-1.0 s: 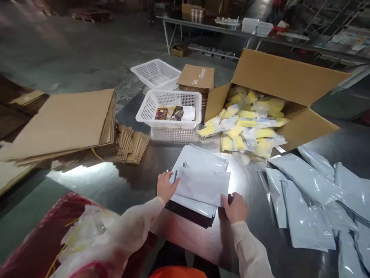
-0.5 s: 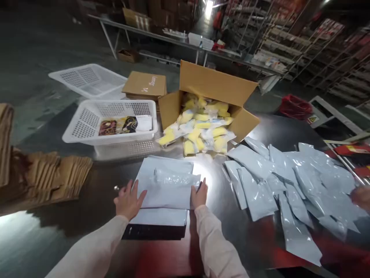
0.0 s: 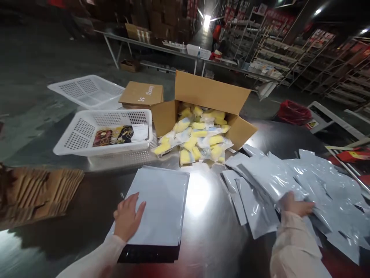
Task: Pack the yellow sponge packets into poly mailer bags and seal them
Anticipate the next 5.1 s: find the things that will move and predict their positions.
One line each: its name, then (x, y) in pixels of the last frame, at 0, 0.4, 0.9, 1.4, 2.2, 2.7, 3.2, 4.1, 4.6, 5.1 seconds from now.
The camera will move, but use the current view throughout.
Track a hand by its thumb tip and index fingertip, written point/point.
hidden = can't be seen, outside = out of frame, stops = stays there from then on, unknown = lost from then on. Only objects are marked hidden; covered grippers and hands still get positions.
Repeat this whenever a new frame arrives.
grey poly mailer bag: (275, 179) (269, 173) stops
grey poly mailer bag: (156, 207) (156, 207) (156, 207) (156, 207) (150, 201) (141, 201) (149, 203) (148, 208) (147, 204) (154, 216)
yellow sponge packet: (219, 153) (218, 150) (188, 175) (129, 227) (128, 276) hidden hidden hidden hidden hidden
left hand: (141, 202)/(139, 195) (164, 208)/(165, 204) unknown
right hand: (289, 188)/(305, 192) (210, 157)/(213, 153) unknown

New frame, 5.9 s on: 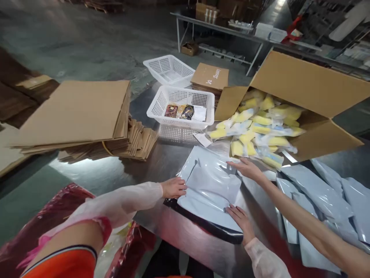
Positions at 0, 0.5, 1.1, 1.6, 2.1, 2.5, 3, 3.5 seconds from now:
grey poly mailer bag: (209, 189) (211, 183) (207, 184) (362, 207) (347, 184) stops
grey poly mailer bag: hidden hidden hidden hidden (237, 175) (232, 183) (230, 182) (222, 177)
left hand: (181, 194)/(184, 196) (187, 178)/(185, 178) (186, 171)/(182, 164) (130, 189)/(131, 182) (128, 186)/(128, 192) (224, 175)/(218, 164) (214, 169)/(214, 170) (199, 168)/(200, 170)
right hand: (231, 219)/(224, 210) (230, 196)/(233, 204) (220, 188)/(225, 184) (358, 210)/outside (216, 201)/(215, 195) (211, 201)/(207, 195) (210, 201)/(205, 196) (209, 199)/(201, 195)

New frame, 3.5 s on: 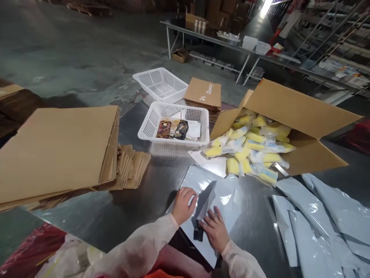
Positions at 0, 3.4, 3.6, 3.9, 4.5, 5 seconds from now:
grey poly mailer bag: (220, 202) (211, 210) (210, 214) (202, 203) stops
black and white pen: hidden (212, 189) (202, 203) (212, 209) (213, 178) (212, 185)
white paper slip: (197, 158) (208, 177) (203, 187) (202, 180) (200, 188) (198, 187)
left hand: (195, 197)/(197, 198) (202, 181)/(208, 178) (194, 201)/(201, 189) (198, 210)/(204, 205) (201, 190)/(202, 187) (201, 195)/(201, 190)
right hand: (207, 227)/(199, 223) (192, 218)/(182, 209) (196, 230)/(190, 220) (205, 204)/(202, 201) (205, 174)/(207, 180) (203, 179)/(207, 189)

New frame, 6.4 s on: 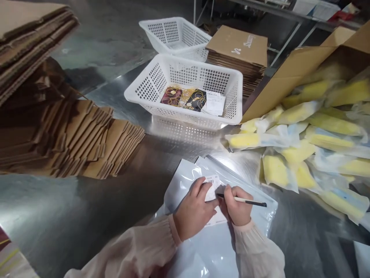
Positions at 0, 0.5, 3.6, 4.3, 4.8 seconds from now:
grey poly mailer bag: (214, 232) (214, 232) (229, 219) (213, 229) (217, 236)
stack of grey poly mailers: (179, 201) (179, 201) (179, 201) (193, 248) (215, 261)
white paper slip: (214, 199) (215, 200) (216, 100) stops
left hand: (215, 210)/(218, 201) (214, 209)/(221, 199) (244, 183)/(253, 175) (184, 196)/(177, 181) (196, 207)/(181, 198)
right hand: (226, 186)/(232, 204) (232, 185)/(234, 204) (216, 239)/(208, 227) (219, 275)/(222, 253) (253, 275)/(258, 269)

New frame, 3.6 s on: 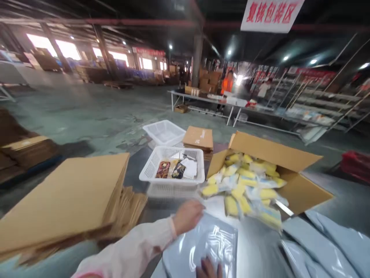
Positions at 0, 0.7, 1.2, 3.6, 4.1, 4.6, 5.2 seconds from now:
grey poly mailer bag: (208, 247) (199, 260) (203, 269) (237, 277) (233, 269) (166, 267) (166, 272)
stack of grey poly mailers: (182, 255) (186, 277) outside outside stops
left hand: (203, 211)/(207, 206) (176, 236)/(170, 228) (185, 244)/(174, 243) outside unknown
right hand: (201, 267)/(195, 259) outside/(206, 276) outside outside outside outside outside

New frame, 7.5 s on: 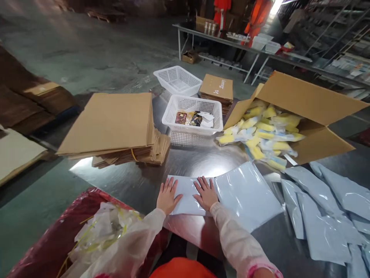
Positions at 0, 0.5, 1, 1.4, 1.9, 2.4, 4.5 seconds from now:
grey poly mailer bag: (188, 195) (252, 207) (340, 223) (341, 224) (330, 224) (334, 227) (332, 228)
grey poly mailer bag: (247, 195) (247, 195) (247, 195) (247, 195) (247, 195) (247, 195) (242, 201)
yellow sponge packet: hidden (258, 154) (259, 155) (262, 165) (305, 228) (305, 233) hidden

